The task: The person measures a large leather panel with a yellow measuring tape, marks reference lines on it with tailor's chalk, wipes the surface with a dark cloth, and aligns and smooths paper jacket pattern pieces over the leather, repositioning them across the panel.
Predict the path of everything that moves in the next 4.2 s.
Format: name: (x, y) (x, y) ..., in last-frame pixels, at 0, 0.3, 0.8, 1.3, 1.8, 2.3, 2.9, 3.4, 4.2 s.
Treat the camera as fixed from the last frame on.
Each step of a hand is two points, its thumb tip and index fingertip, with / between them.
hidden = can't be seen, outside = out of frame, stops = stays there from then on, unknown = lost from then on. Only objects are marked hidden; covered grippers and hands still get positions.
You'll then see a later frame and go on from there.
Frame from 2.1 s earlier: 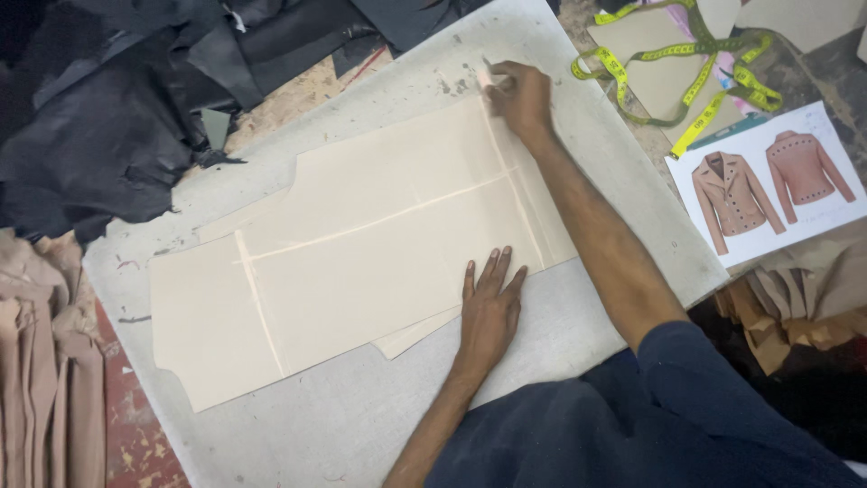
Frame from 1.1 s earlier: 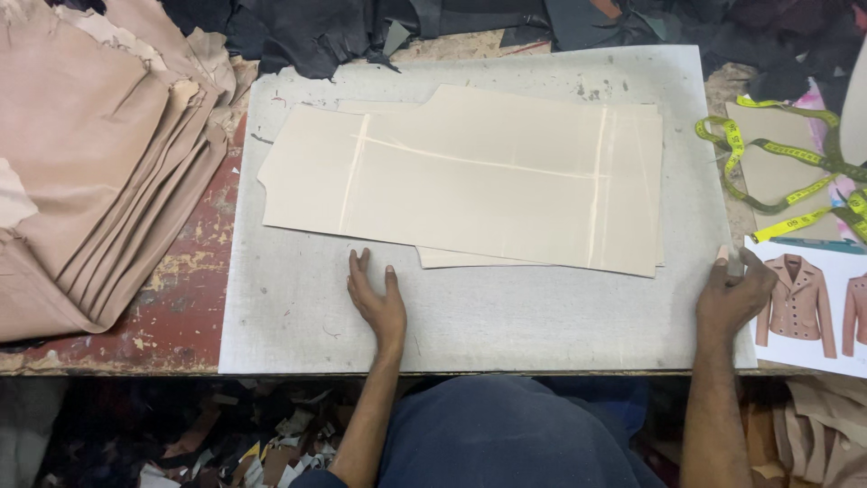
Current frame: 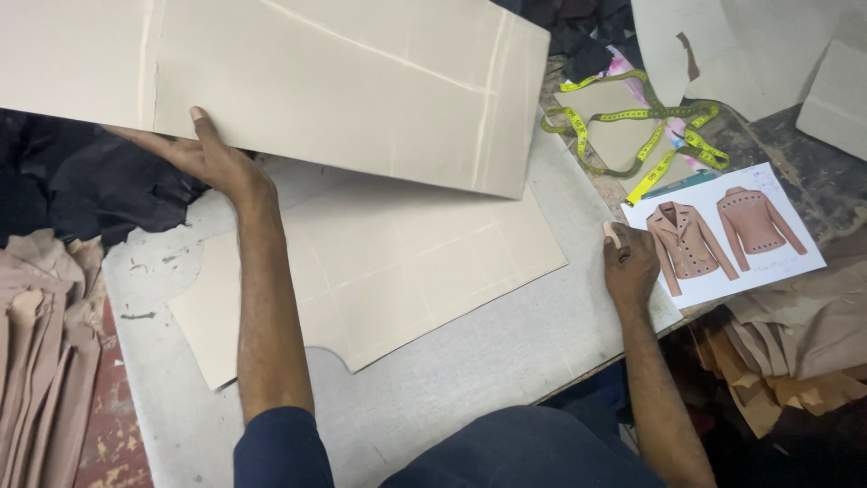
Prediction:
beige paper jacket back pattern with bold chalk lines: (305, 75) (334, 68) (335, 82) (335, 82) (328, 77) (309, 116) (407, 404) (414, 436) (411, 435)
beige paper jacket front pattern with faint chalk grid: (373, 271) (373, 271) (378, 264) (386, 280) (380, 277) (377, 248) (373, 241) stops
left hand: (198, 102)/(97, 118) (278, 122)/(210, 130) (507, 318)/(481, 258) (513, 334)/(489, 284) (511, 328)/(485, 279) (483, 291)/(463, 249) outside (400, 375)/(346, 357) (399, 379)/(352, 364)
right hand: (607, 242)/(615, 225) (607, 241)/(616, 226) (606, 244)/(615, 233) (546, 218)/(564, 191) (458, 114)/(510, 69) (475, 144)/(475, 115) (602, 383)/(600, 343) (609, 409)/(611, 352) (606, 420)/(607, 364)

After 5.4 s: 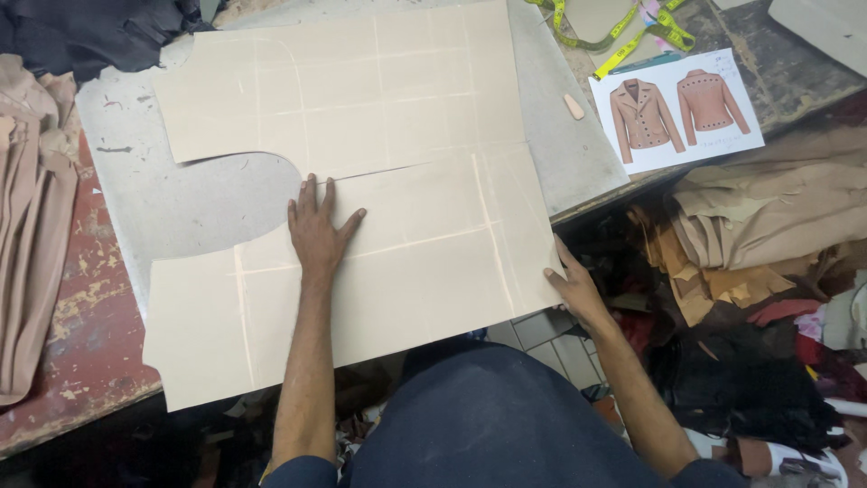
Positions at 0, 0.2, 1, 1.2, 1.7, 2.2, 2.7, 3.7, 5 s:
beige paper jacket back pattern with bold chalk lines: (360, 271) (361, 272) (367, 272) (364, 274) (383, 275) stops
pale peach tailor's chalk: (573, 106) (573, 106) (573, 106) (573, 106) (573, 106) (526, 127) (478, 149) (469, 124) (457, 9)
left hand: (365, 212)/(327, 180) (364, 211)/(331, 180) (363, 210)/(336, 182) (362, 209)/(337, 182) (442, 180)/(443, 159) (448, 189)/(456, 163) (449, 183)/(458, 167) stops
right hand: (545, 271)/(554, 237) (544, 271)/(553, 237) (471, 203)/(472, 168) (471, 203)/(471, 168) (474, 203)/(470, 169) (570, 110)/(574, 99) (479, 160)/(485, 144) (471, 133)/(475, 121) (456, 12)/(465, 6)

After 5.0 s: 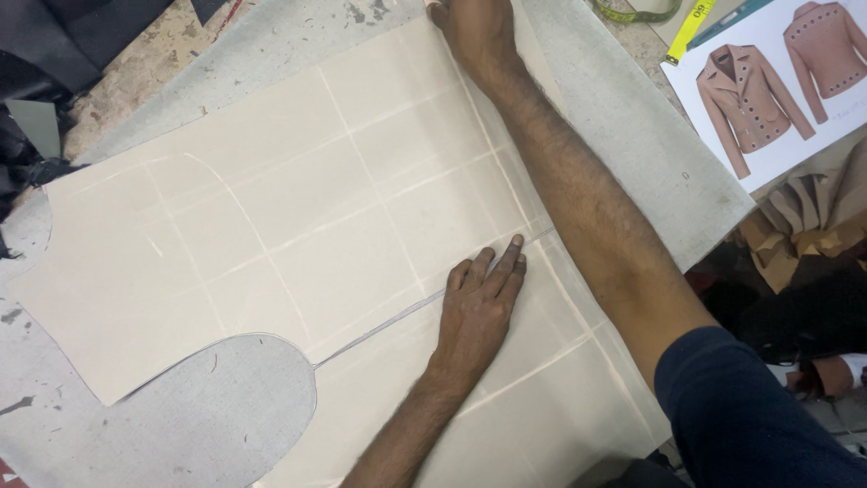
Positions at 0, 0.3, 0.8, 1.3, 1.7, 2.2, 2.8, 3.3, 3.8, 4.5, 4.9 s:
beige paper jacket back pattern with bold chalk lines: (474, 407) (474, 407) (474, 407) (474, 407) (474, 407) (474, 407) (474, 407) (474, 407) (382, 452) outside outside
pale peach tailor's chalk: (432, 5) (445, 16) (499, 140) (534, 233) (526, 218) (477, 96) (484, 7) (629, 102) stops
left hand: (502, 285)/(517, 262) (500, 282)/(516, 259) (498, 282)/(515, 257) (502, 281)/(514, 257) (502, 281)/(515, 257) (503, 282)/(518, 260) (509, 284)/(516, 259) (516, 290)/(518, 265) outside/(651, 475) (505, 321)/(481, 289) (461, 276)/(446, 272)
right hand: (431, 10)/outside (447, 34)/(455, 20) (501, 153)/(505, 138) (541, 244)/(543, 228) (532, 228)/(535, 211) (477, 108)/(482, 91) (481, 24)/(493, 12) (629, 214)/(670, 158) (625, 363)/(609, 331) outside outside

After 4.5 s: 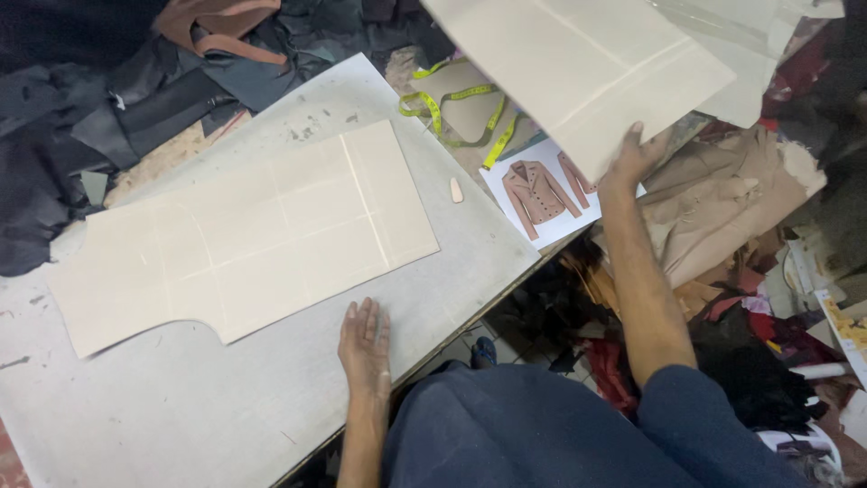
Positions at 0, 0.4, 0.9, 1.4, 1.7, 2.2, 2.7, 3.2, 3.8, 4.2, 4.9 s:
beige paper jacket back pattern with bold chalk lines: (569, 47) (575, 55) (579, 65) stops
beige paper jacket front pattern with faint chalk grid: (251, 237) (251, 237) (273, 218) (283, 261) (332, 263) (332, 251) (320, 251) (334, 244) (356, 245) (374, 254) (374, 254)
pale peach tailor's chalk: (457, 190) (457, 190) (457, 190) (457, 190) (456, 189) (456, 189) (455, 188) (451, 194) (457, 270) (444, 290) (442, 283)
left hand: (354, 315)/(355, 304) (334, 289)/(341, 297) (342, 265)/(332, 263) (311, 343)/(298, 334) (317, 345)/(304, 332) (310, 332)/(305, 323) (304, 339)/(285, 334) (326, 345)/(293, 341) (366, 347)/(333, 342) (485, 334)/(452, 309) (481, 353)/(457, 306)
right hand: (629, 117)/(657, 99) (600, 110)/(599, 118) (523, 192)/(516, 176) (448, 225)/(439, 187) (441, 208)/(436, 176) (431, 198)/(423, 173) (452, 178)/(447, 165) (454, 203)/(447, 182) (458, 277)/(450, 259) (451, 295)/(444, 281) (450, 290)/(444, 278)

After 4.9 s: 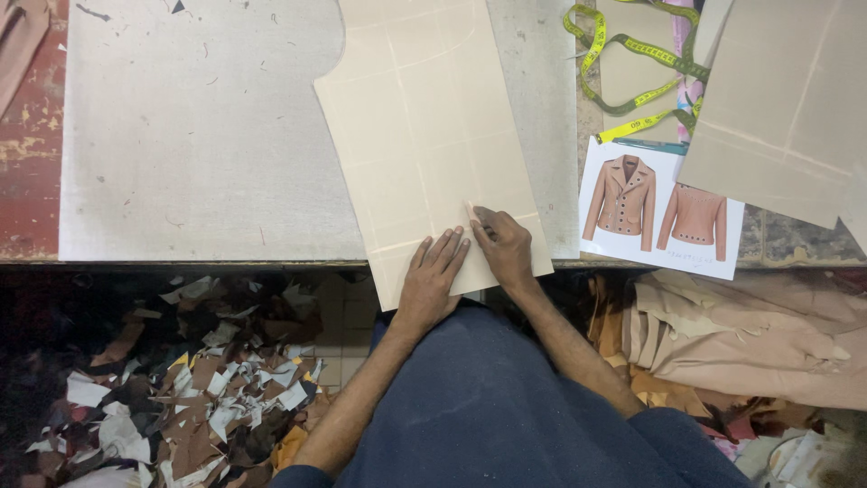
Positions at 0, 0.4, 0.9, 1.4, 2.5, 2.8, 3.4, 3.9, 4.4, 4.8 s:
pale peach tailor's chalk: (471, 211) (471, 212) (472, 212) (472, 212) (484, 214) stops
right hand: (473, 223)/(476, 209) (472, 223)/(477, 207) (473, 224)/(476, 207) (474, 222)/(477, 207) (487, 224)/(492, 212) stops

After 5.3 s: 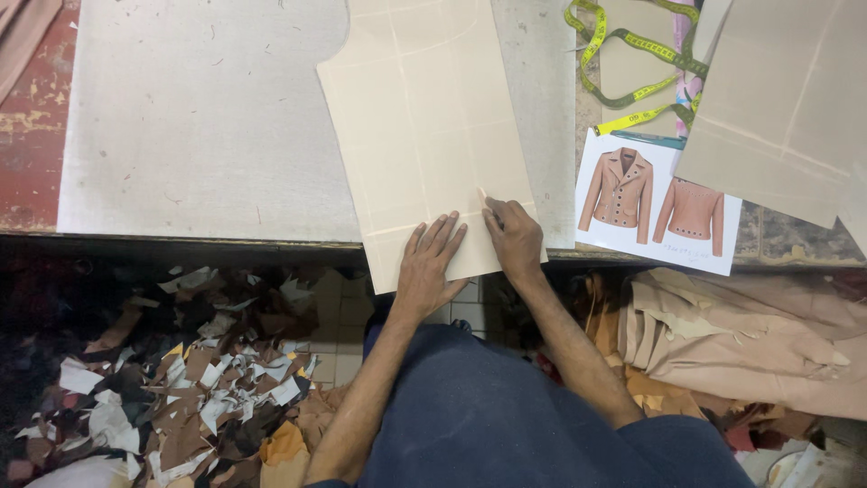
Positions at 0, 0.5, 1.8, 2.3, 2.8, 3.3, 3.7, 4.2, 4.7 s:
pale peach tailor's chalk: (482, 198) (483, 197) (483, 197) (483, 196) (484, 197) (483, 196) (484, 196) (482, 192) (469, 159)
right hand: (486, 212)/(490, 200) (485, 213)/(490, 200) (486, 212)/(491, 200) (486, 212)/(490, 200) (487, 215)/(491, 201) (486, 215)/(491, 201) (486, 215)/(492, 202) (484, 208)/(489, 197) (471, 175)/(476, 165)

